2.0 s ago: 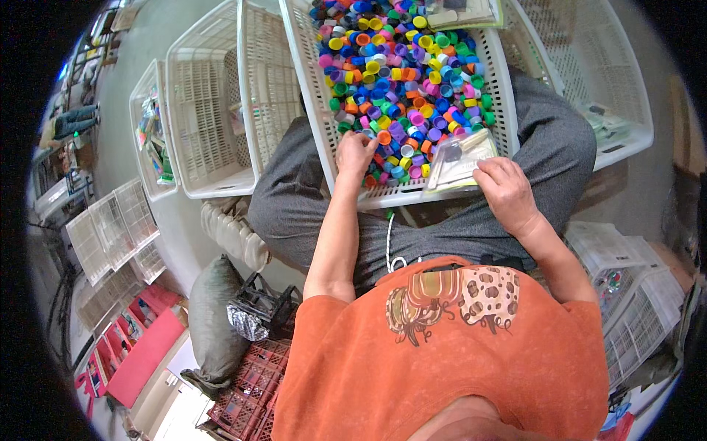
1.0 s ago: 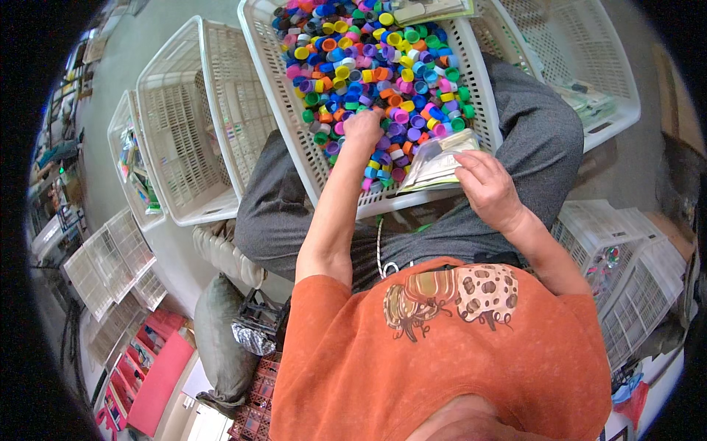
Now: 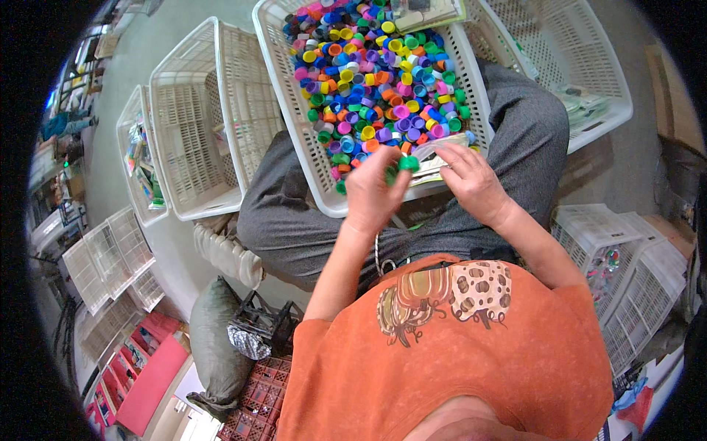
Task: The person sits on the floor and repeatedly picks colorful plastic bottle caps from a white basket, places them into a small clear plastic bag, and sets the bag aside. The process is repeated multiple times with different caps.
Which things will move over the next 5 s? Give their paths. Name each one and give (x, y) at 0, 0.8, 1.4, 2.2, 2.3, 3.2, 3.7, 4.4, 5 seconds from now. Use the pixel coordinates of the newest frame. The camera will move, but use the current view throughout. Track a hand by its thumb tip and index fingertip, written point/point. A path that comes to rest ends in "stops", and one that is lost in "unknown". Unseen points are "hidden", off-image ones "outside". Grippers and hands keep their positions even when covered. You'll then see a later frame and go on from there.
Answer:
green bottle cap: (409, 164) (427, 159) (439, 155) (442, 159) (442, 160) (445, 150) (448, 152) stops
left hand: (406, 166)/(398, 157) (384, 117)/(387, 108) (347, 92)/(342, 86) (387, 147)/(406, 131) (376, 138)/(389, 117) (399, 143)/(389, 128) (442, 189)/(439, 166) (394, 127)/(388, 109) (410, 125)/(402, 118)

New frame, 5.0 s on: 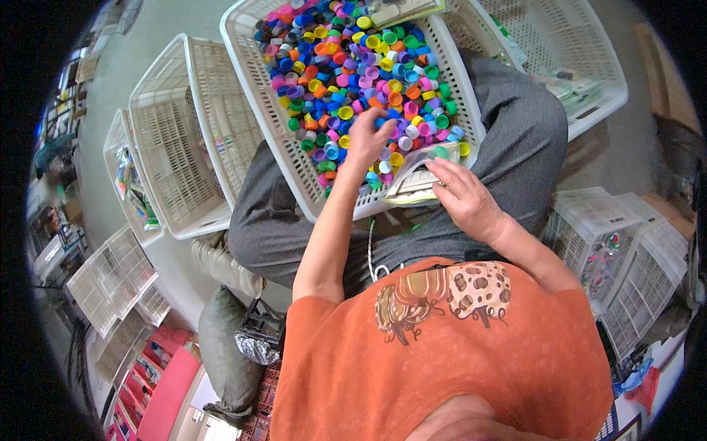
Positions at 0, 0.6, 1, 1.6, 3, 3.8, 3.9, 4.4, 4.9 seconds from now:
clear zip bag with green card insert: (421, 175) (432, 165) (423, 183) (425, 181) (427, 173) (419, 182) (419, 182) (418, 180) (428, 174)
pink bottle cap: hidden hidden hidden (413, 106) (420, 196) (418, 175) (418, 174) (418, 174) (417, 168)
left hand: (395, 124)/(386, 117) (418, 195)/(425, 173) (425, 141)/(429, 132) (429, 129)/(427, 127) (413, 207)/(412, 183) (348, 173)/(333, 166) (349, 176)/(335, 168) (340, 138)/(337, 134) (411, 188)/(411, 179)
right hand: (444, 198)/(442, 187) (441, 196)/(440, 186) (451, 209)/(447, 196) (453, 204)/(448, 192) (448, 203)/(444, 192) (448, 204)/(439, 192) (448, 205)/(440, 192) (449, 205)/(452, 199) (446, 200)/(448, 195)

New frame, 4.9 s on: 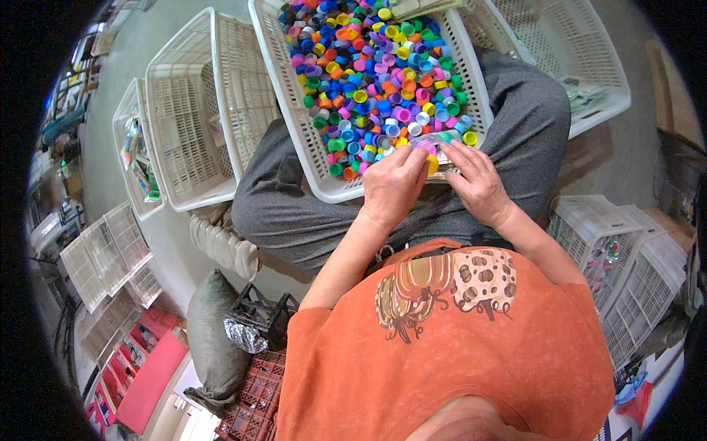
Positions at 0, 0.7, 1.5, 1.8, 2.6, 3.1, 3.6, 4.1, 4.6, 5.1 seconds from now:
clear zip bag with green card insert: (437, 154) (434, 170) (433, 170) (431, 170) (432, 174) (429, 158) (431, 165) (433, 164) (402, 132) (393, 141)
pink bottle cap: (426, 148) (425, 164) (426, 160) (424, 159) (425, 160) hidden hidden hidden hidden hidden
yellow bottle cap: (431, 164) (440, 159) (442, 154) (439, 152) (440, 154) (437, 154) (435, 154) (429, 155) hidden hidden
white bottle cap: hidden hidden hidden hidden (406, 126) (412, 152) (412, 169) (393, 175) hidden hidden
left hand: (420, 165)/(421, 155) (413, 195)/(405, 178) (395, 173)/(395, 174) (386, 135)/(381, 129) (405, 128)/(399, 123) (412, 172)/(410, 150) (400, 201)/(404, 180) (376, 193)/(377, 182) (311, 166)/(330, 164) (313, 162)/(325, 157)
right hand: (453, 181)/(456, 176) (457, 206)/(454, 197) (459, 196)/(456, 188) (458, 194)/(454, 185) (459, 202)/(458, 195) (442, 186)/(439, 177) (458, 195)/(452, 184) (482, 187)/(473, 172) (435, 142)/(433, 124) (421, 136)/(420, 132)

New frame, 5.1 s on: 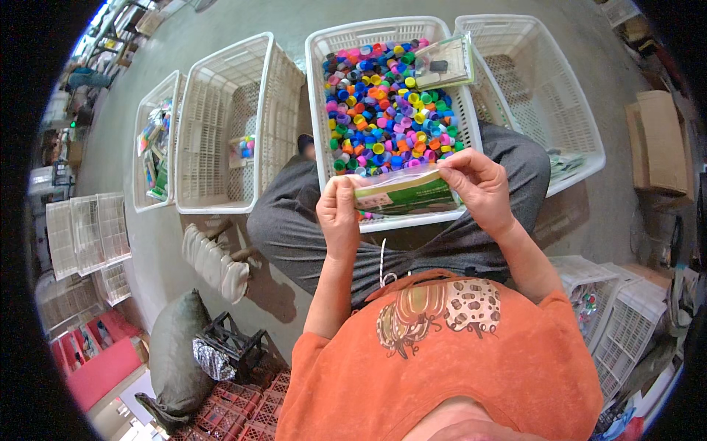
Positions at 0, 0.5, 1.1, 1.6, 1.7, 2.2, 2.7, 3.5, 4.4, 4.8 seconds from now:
clear zip bag with green card insert: (401, 191) (424, 191) (427, 189) (372, 166) (308, 148) (240, 151) stops
clear zip bag with card and black piece: (443, 63) (443, 63) (443, 63) (443, 63) (443, 63) (441, 67) (438, 184) (425, 195) (436, 188) (435, 188)
left hand: (350, 180)/(360, 180) (415, 192)/(411, 189) (367, 235)/(361, 234) (351, 190)/(351, 163) (297, 176)/(290, 150) (315, 164)/(313, 150) (443, 212)/(438, 207) (439, 210)/(435, 209) (358, 182)/(362, 172) (357, 180)/(352, 174)
right hand: (442, 170)/(441, 168) (430, 179)/(432, 174) (456, 156)/(454, 159) (412, 156)/(407, 145) (436, 116)/(434, 107) (462, 71)/(464, 77) (442, 195)/(442, 203) (449, 216)/(445, 227) (458, 191)/(454, 186) (454, 205)/(453, 198)

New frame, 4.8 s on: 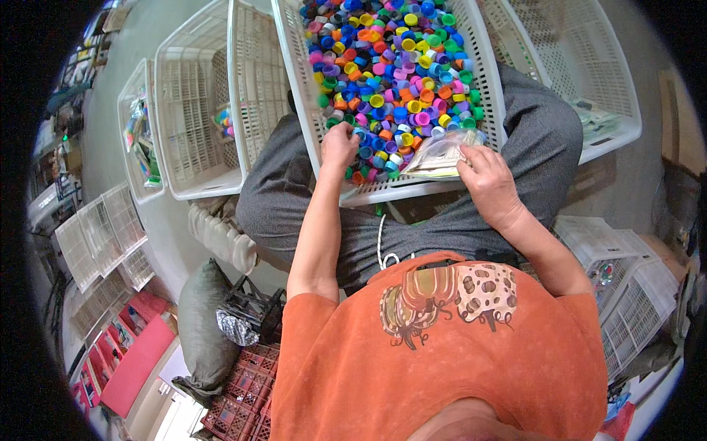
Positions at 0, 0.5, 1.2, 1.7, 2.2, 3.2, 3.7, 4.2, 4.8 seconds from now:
light blue bottle cap: hidden (443, 180) (429, 160) (427, 153) (426, 153) (425, 152) hidden hidden (425, 153)
blue bottle cap: hidden hidden hidden (368, 90) (444, 144) (442, 149) (441, 147) (443, 143) (444, 140)
orange bottle cap: hidden hidden hidden hidden hidden (426, 100) (441, 159) (449, 153) (457, 145)
left hand: (356, 135)/(350, 128) (435, 181)/(435, 167) (381, 122)/(377, 116) (371, 95)/(361, 91) (443, 166)/(440, 145) (429, 103)/(420, 98) (435, 170)/(433, 159) (438, 101)/(440, 91) (444, 84)/(434, 77)
right hand: (468, 175)/(467, 166) (459, 182)/(457, 172) (466, 188)/(462, 175) (465, 176)/(462, 164) (459, 174)/(456, 162) (464, 178)/(462, 166) (460, 176)/(458, 164) (459, 180)/(458, 167) (458, 190)/(451, 175)

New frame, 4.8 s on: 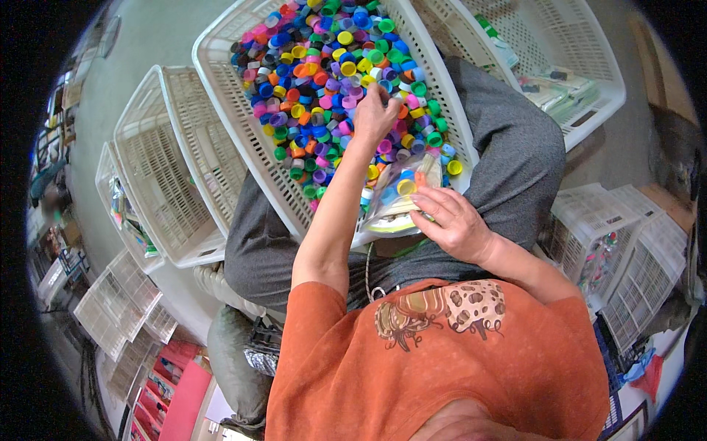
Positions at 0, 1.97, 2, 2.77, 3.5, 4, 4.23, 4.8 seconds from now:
clear zip bag with card and black piece: (400, 197) (409, 197) (409, 198) (415, 188) (411, 201) stops
orange bottle cap: hidden hidden hidden hidden (393, 116) (424, 229) (413, 215) (404, 213)
left hand: (399, 99)/(386, 93) (394, 69)/(387, 63) (392, 71)/(384, 64) (408, 221)/(416, 197) (389, 126)/(385, 115) (404, 227)/(411, 222) (402, 224)/(411, 213) (394, 217)/(399, 211)
right hand: (430, 227)/(419, 214) (436, 233)/(430, 223) (436, 232)/(431, 222) (431, 222)/(432, 215) (442, 234)/(439, 227) (438, 227)/(434, 222) stops

